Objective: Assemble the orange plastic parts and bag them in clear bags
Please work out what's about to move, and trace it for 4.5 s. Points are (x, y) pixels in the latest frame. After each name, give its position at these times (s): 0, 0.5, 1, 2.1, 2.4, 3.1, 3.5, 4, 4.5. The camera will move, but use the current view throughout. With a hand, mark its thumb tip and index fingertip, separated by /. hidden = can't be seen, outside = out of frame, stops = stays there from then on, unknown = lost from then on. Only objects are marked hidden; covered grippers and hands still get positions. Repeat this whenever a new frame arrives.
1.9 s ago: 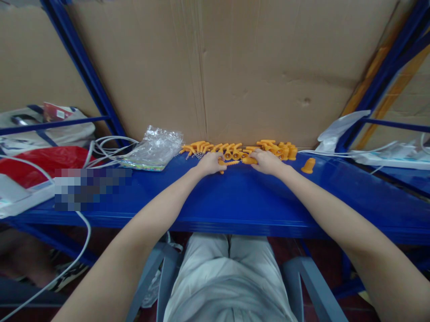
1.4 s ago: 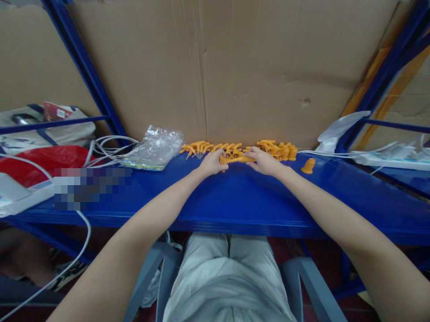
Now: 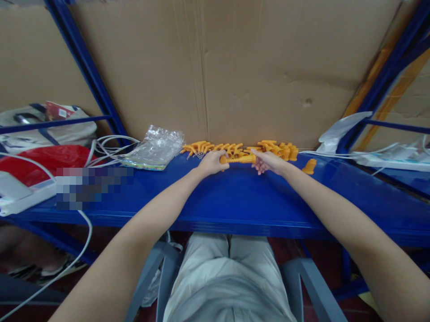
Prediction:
right hand: (250, 148)/(253, 164) (252, 146)/(252, 166) (249, 154)/(251, 162) (246, 158)/(250, 163) (245, 150)/(251, 164) (245, 154)/(250, 162) (244, 151)/(251, 160) (246, 149)/(251, 156) (245, 155)/(247, 154)

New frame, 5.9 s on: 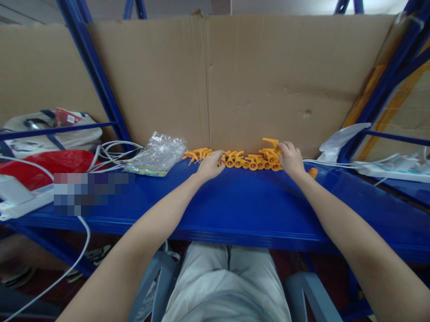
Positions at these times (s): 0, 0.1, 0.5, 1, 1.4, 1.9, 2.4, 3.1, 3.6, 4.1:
orange T-handle corkscrew: (269, 140) (266, 142) (265, 147) (266, 147) (265, 147) (264, 148) (262, 151) stops
left hand: (221, 163)/(226, 155) (221, 163)/(226, 155) (220, 165)/(227, 159) (221, 166)/(228, 163) (217, 170)/(221, 166) (212, 168)/(216, 160) (210, 167)/(216, 160) (208, 169)/(215, 161) (208, 169)/(213, 159) (198, 167)/(203, 159)
right hand: (280, 151)/(273, 145) (275, 153)/(270, 146) (267, 157)/(262, 153) (266, 161)/(259, 157) (266, 162)/(260, 155) (270, 160)/(264, 158) (271, 161)/(262, 156) (268, 162)/(263, 155) stops

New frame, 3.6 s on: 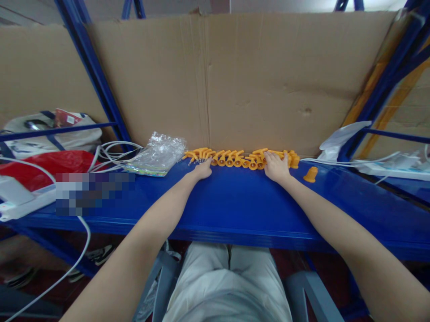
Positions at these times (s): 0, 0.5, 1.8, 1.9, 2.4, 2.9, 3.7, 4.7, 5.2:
orange T-handle corkscrew: hidden hidden hidden hidden hidden hidden hidden (211, 171) (225, 171)
orange plastic corkscrew sleeve: (311, 174) (311, 174) (311, 174) (311, 174) (311, 174) (311, 174) (311, 174) (276, 172) (260, 171)
left hand: (208, 169)/(213, 159) (198, 167)/(203, 159) (196, 165)/(196, 162) (194, 165)/(195, 161) (193, 164)/(194, 161) (192, 150)/(193, 147) (223, 170)/(226, 171) (212, 171)/(204, 170) (220, 174)/(222, 172)

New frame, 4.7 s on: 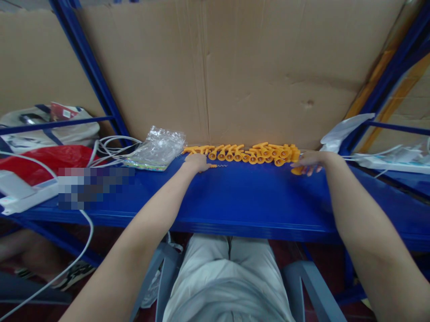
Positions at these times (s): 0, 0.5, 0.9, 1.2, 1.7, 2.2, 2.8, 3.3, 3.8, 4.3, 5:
orange T-handle corkscrew: (210, 165) (225, 166) (227, 164) (228, 164) (229, 162) stops
orange plastic corkscrew sleeve: (277, 166) (260, 165) (256, 163) (252, 164) (247, 162) (245, 159) stops
left hand: (211, 165)/(204, 165) (220, 168)/(222, 167) (223, 167)/(226, 164) (222, 167)/(226, 163) (225, 165)/(227, 159) (223, 166)/(225, 160) (225, 164)/(226, 157) stops

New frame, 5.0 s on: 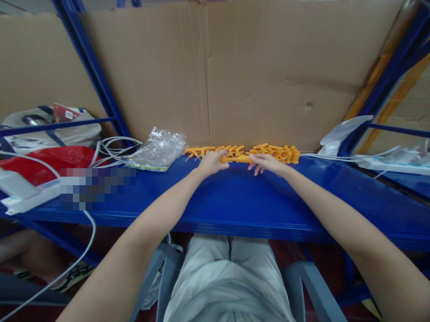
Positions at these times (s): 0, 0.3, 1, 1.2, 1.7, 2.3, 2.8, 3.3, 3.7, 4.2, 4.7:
orange T-handle corkscrew: (228, 159) (228, 160) (229, 160) (230, 158) (269, 132) (268, 144) stops
orange plastic corkscrew sleeve: (244, 158) (244, 159) (244, 159) (245, 158) (283, 137) (274, 147) stops
left hand: (225, 164)/(227, 156) (224, 164)/(226, 156) (225, 164)/(227, 156) (227, 163)/(228, 153) (222, 159)/(224, 153) (222, 161)/(224, 157) (217, 161)/(219, 156) (209, 162)/(208, 156) (207, 162)/(206, 154) (206, 161)/(204, 158) (207, 162)/(209, 163)
right hand: (245, 157)/(247, 163) (246, 162)/(246, 161) (245, 157)/(245, 163) (247, 154)/(248, 158) (274, 138)/(280, 133) (273, 151)/(270, 142) (275, 152)/(274, 138) (293, 159)/(293, 152) (293, 160)/(294, 151) (296, 158)/(294, 155) (298, 162)/(303, 155)

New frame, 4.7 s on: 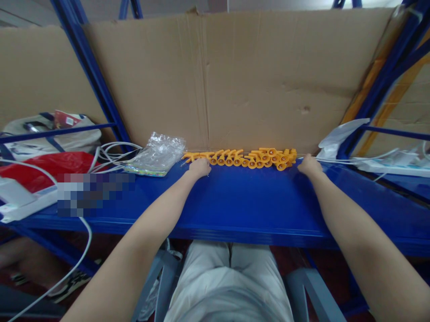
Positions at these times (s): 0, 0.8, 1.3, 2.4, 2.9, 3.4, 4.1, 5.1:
orange T-handle corkscrew: (209, 168) (211, 169) (221, 171) (226, 168) (227, 166) stops
orange plastic corkscrew sleeve: hidden hidden (263, 171) (252, 165) (247, 164) stops
left hand: (207, 167)/(208, 167) (205, 168)/(207, 166) (218, 173)/(217, 171) (222, 172)/(223, 167) (224, 170)/(226, 165) (224, 169)/(226, 162) stops
right hand: (298, 166)/(302, 158) (284, 170)/(284, 166) (261, 174)/(260, 168) (249, 169)/(246, 163) (246, 168)/(238, 159) (246, 158)/(247, 163) (248, 158)/(250, 168) (247, 164)/(247, 165)

